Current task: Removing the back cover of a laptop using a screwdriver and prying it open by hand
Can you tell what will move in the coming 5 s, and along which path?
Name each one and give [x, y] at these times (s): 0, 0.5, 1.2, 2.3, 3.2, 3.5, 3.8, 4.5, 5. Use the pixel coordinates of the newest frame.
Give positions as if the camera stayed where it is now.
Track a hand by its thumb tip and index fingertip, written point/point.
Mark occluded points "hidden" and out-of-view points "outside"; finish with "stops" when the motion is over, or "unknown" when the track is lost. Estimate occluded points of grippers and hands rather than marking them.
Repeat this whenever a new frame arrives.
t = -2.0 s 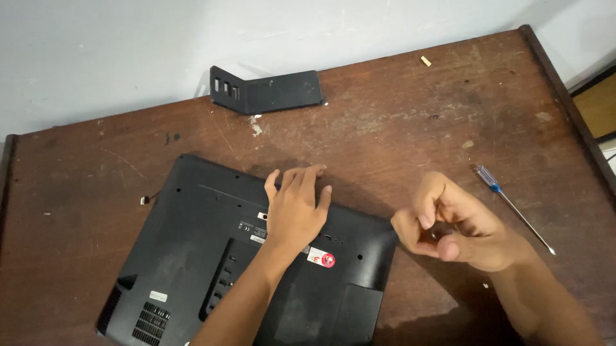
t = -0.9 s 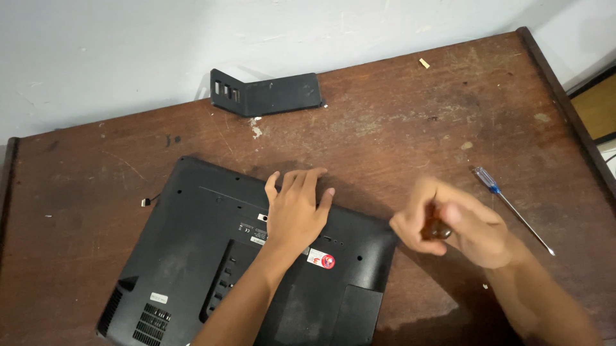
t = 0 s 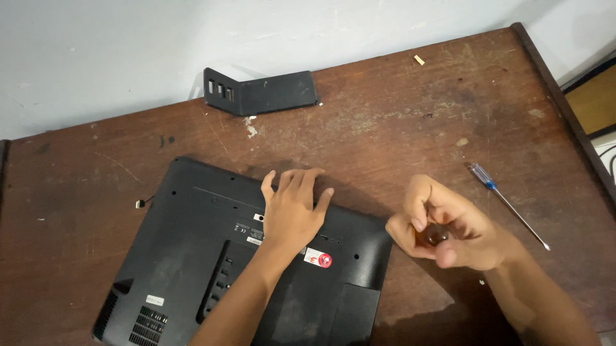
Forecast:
long screwdriver with amber handle: [433, 234] [427, 232] [432, 232] [430, 229] [425, 223] [435, 219] [427, 228] [425, 217] [420, 216]
right hand: [443, 259]/[424, 232] [437, 219]/[400, 255] [444, 223]/[394, 253] [437, 236]/[417, 243] [434, 219]/[385, 224] [435, 232]/[428, 219] [438, 218]/[401, 247] [434, 201]/[393, 202] [430, 212]/[395, 229]

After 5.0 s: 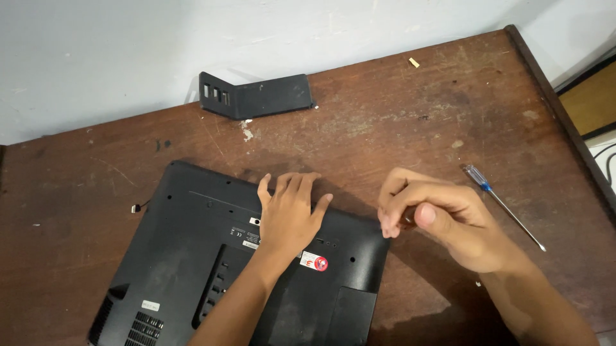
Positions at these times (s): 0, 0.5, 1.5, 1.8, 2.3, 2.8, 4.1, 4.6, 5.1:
long screwdriver with amber handle: [410, 216] [418, 206] [426, 204] [430, 205] [424, 204] [431, 203] [433, 207] [425, 208] [415, 206]
right hand: [419, 212]/[386, 229] [432, 182]/[402, 213] [437, 179]/[410, 212] [442, 180]/[414, 214] [434, 180]/[410, 213] [444, 177]/[416, 213] [476, 182]/[428, 201] [441, 184]/[405, 200] [429, 190]/[384, 193]

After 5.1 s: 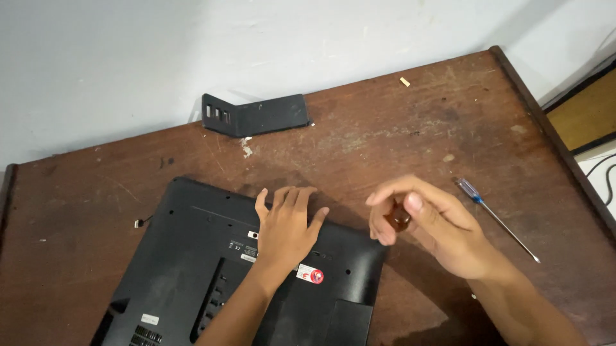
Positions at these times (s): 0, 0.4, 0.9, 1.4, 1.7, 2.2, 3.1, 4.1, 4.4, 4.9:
long screwdriver with amber handle: [398, 217] [397, 221] [406, 228] [401, 232] [401, 235] [406, 227] [408, 229] [412, 224] stops
right hand: [409, 202]/[370, 206] [402, 226]/[380, 234] [397, 243]/[404, 228] [405, 219]/[394, 236] [400, 245]/[395, 241] [425, 225]/[400, 227] [415, 249]/[398, 229] [418, 216]/[414, 222] stops

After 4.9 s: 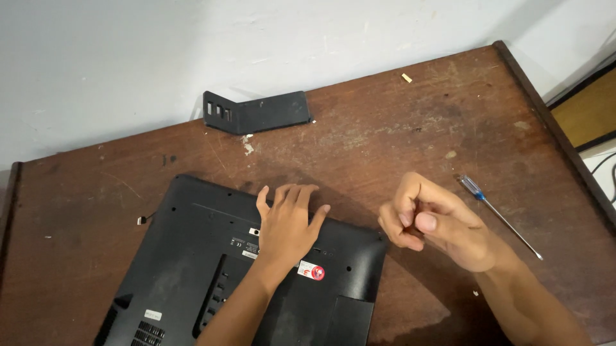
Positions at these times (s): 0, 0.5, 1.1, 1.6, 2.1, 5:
long screwdriver with amber handle: [416, 228] [418, 227] [418, 226] [447, 233] [485, 241] hidden
left hand: [326, 208]/[315, 191] [326, 208]/[316, 191] [325, 206]/[315, 190] [342, 213]/[336, 194] [378, 251]/[373, 237] [387, 167]/[384, 160]
right hand: [418, 218]/[415, 224] [422, 219]/[414, 228] [424, 219]/[417, 226] [455, 225]/[443, 230] [505, 235]/[488, 241] unknown

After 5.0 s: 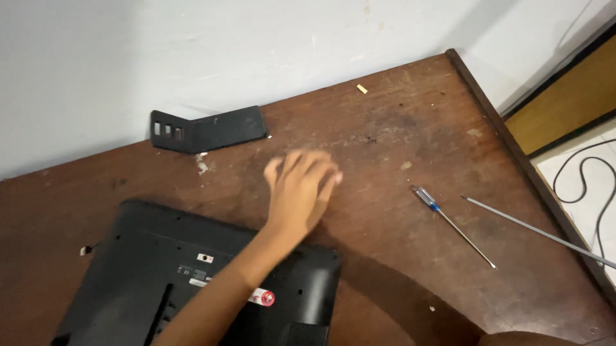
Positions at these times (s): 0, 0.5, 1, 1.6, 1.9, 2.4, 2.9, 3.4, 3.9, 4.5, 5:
black laptop: [193, 298] [188, 303] [194, 314] [197, 319] [198, 321] [199, 325] [199, 323] [201, 321] [202, 320] [191, 319] [196, 320]
long screwdriver with amber handle: hidden hidden [446, 230] [300, 282] [299, 286] [299, 296] [299, 301] [320, 325] outside outside outside
left hand: [338, 178]/[335, 171] [343, 275]/[321, 243] outside/[352, 304] [362, 343]/[360, 340] [358, 344]/[361, 341] outside/[365, 344] outside/[364, 345] outside/[371, 336] outside/[369, 334] outside/[364, 325] outside/[383, 324]

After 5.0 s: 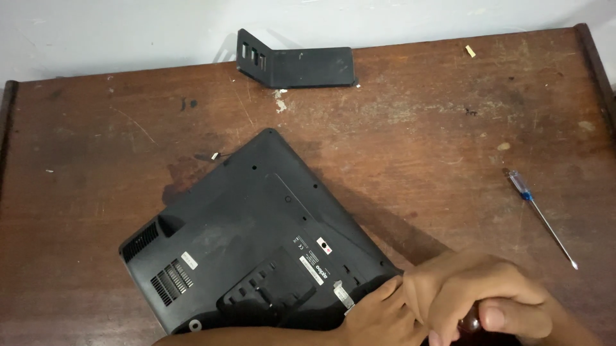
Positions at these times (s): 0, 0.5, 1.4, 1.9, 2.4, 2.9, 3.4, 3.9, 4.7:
black laptop: [269, 259] [270, 259] [270, 257] [270, 257] [274, 256] [277, 249] [275, 251] stops
long screwdriver with amber handle: [468, 320] [468, 316] [457, 327] [463, 324] [474, 312] [470, 329] [445, 317] [452, 299] [448, 307]
left hand: [440, 340]/[459, 299] [442, 340]/[466, 296] [443, 344]/[462, 293] [432, 335]/[454, 298] outside/[442, 299] outside/[436, 299] outside/[435, 301] outside/[427, 302] outside/[433, 301]
right hand: [479, 311]/[439, 343] [484, 311]/[448, 335] [463, 306]/outside [478, 325]/[450, 318] [467, 339]/[466, 303] [480, 318]/[444, 341] [468, 341]/[437, 339] [470, 328]/[446, 284] [451, 333]/[442, 297]

